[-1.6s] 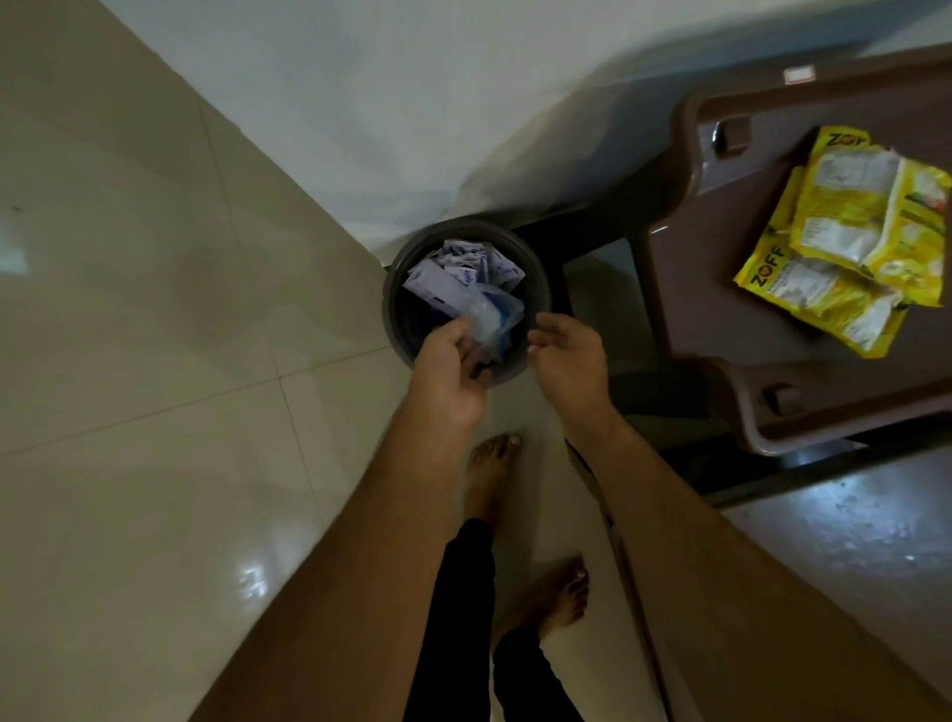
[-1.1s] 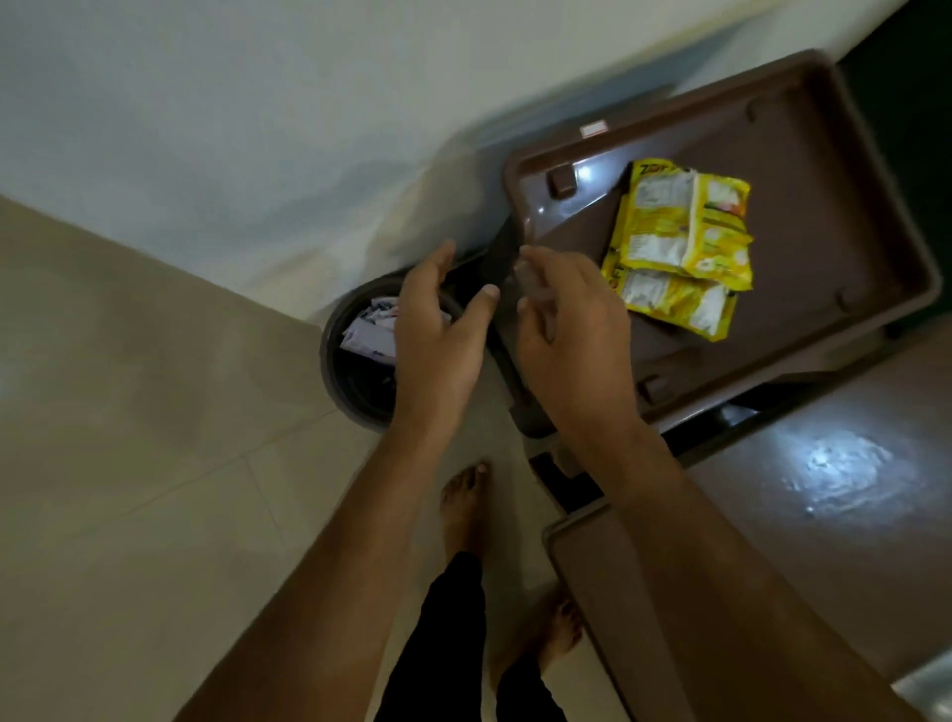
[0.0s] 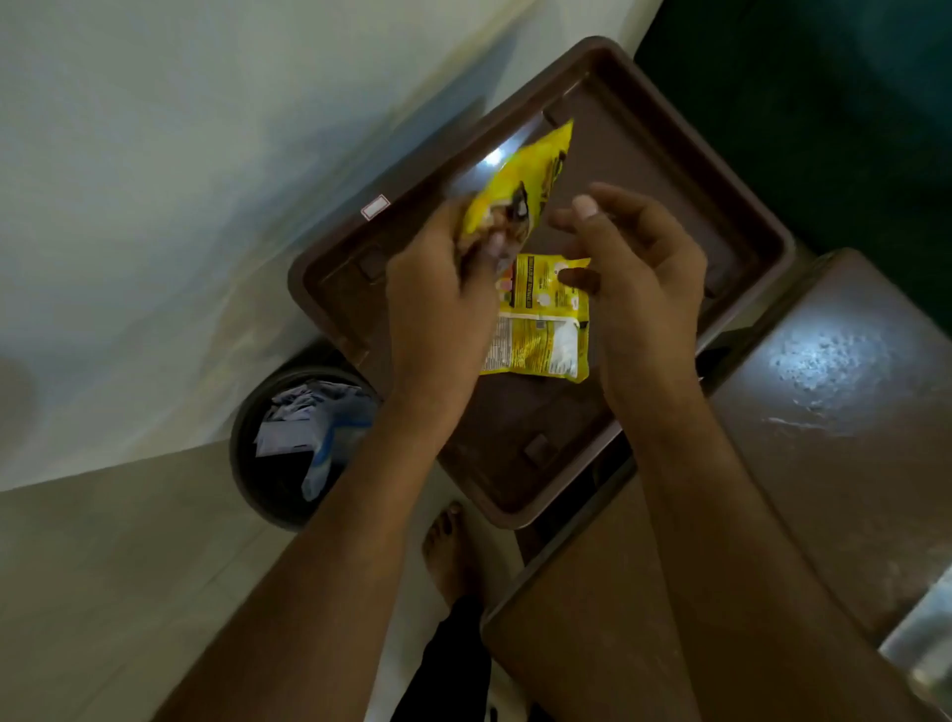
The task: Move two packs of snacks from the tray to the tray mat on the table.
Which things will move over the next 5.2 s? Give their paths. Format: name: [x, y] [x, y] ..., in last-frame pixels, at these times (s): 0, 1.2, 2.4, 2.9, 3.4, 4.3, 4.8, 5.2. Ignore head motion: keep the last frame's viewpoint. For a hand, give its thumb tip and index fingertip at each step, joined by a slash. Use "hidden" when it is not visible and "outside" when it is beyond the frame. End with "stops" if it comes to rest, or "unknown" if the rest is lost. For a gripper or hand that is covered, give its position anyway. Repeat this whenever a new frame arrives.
yellow Zoff soya chunks packet: [516, 191] [457, 263] [478, 294] [478, 294] [478, 294] [478, 289] [474, 290] [469, 300]
yellow Zoff soya chunks packet: [533, 317] [533, 317] [617, 275] [585, 317] [600, 328] [583, 332] [597, 318] [594, 323]
left hand: [492, 232]/[487, 209] [369, 268]/[403, 254] [592, 312]/[569, 261] [531, 276]/[557, 321] [634, 269]/[591, 241] [496, 258]/[490, 245] [488, 288]/[424, 229] [487, 291]/[458, 250]
right hand: [579, 215]/[588, 200] [580, 258]/[625, 268] [652, 226]/[647, 230] [665, 274]/[637, 293] [641, 243]/[645, 243] [592, 319]/[589, 286] [588, 313]/[705, 241] [580, 318]/[630, 278]

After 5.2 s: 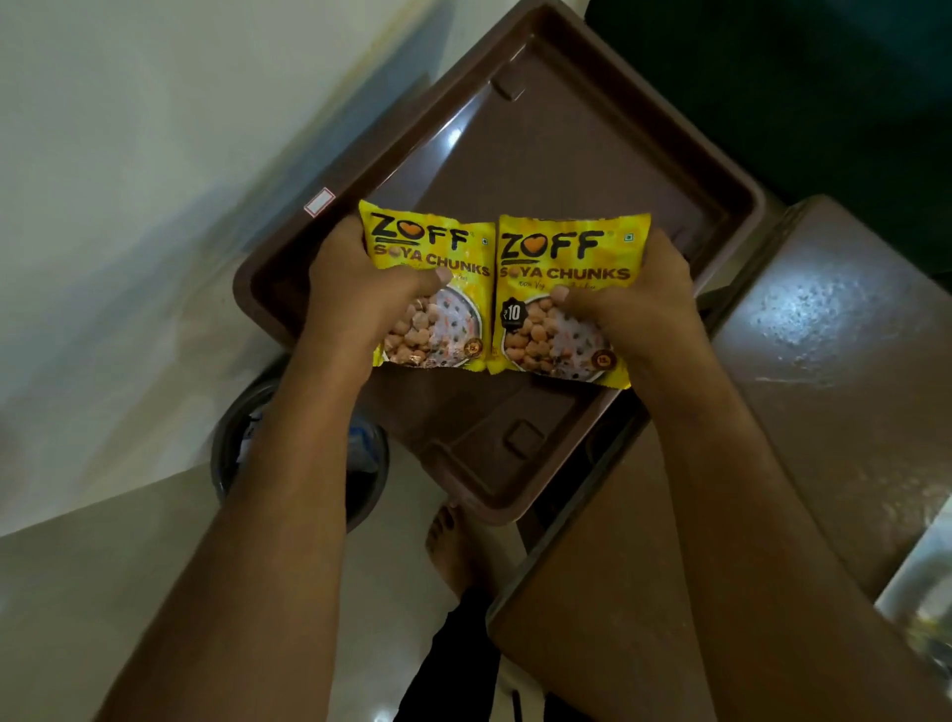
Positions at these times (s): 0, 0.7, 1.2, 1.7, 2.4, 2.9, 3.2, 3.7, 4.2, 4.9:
yellow Zoff soya chunks packet: [428, 289] [525, 336] [876, 537] outside outside outside outside outside outside outside
yellow Zoff soya chunks packet: [568, 299] [696, 347] outside outside outside outside outside outside outside outside
left hand: [449, 277]/[414, 237] [515, 297]/[514, 283] [838, 476]/[837, 462] outside outside outside outside outside outside outside
right hand: [550, 296]/[598, 248] [701, 336]/[707, 309] outside outside outside outside outside outside outside outside

